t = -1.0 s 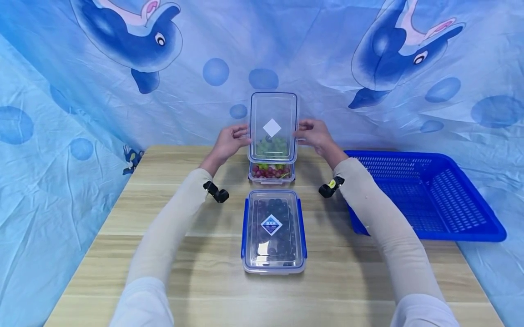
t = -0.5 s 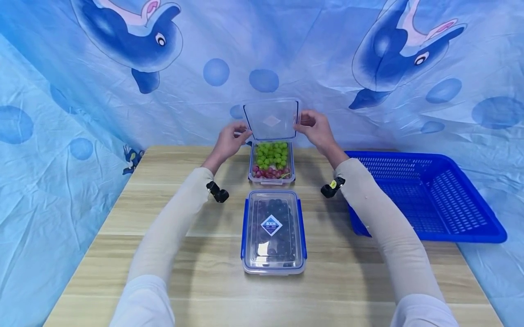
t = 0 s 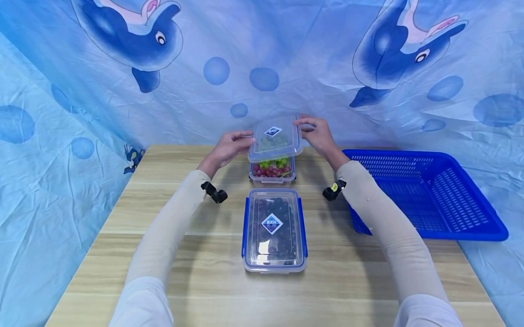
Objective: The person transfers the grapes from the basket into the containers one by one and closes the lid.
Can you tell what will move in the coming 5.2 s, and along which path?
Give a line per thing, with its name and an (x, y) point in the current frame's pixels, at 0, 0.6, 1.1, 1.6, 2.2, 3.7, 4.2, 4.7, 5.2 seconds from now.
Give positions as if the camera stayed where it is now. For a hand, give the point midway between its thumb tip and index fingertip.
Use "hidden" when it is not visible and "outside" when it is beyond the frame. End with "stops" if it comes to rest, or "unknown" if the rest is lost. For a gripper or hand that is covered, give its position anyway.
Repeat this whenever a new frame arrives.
clear plastic lid with diamond label: (274, 136) (271, 142) (273, 146) (272, 151) stops
left hand: (248, 135) (246, 140) (248, 144) (249, 150) (251, 154) stops
right hand: (292, 127) (292, 140) (292, 146) (289, 151) (285, 149) (284, 152) (284, 152) (285, 152) (289, 152)

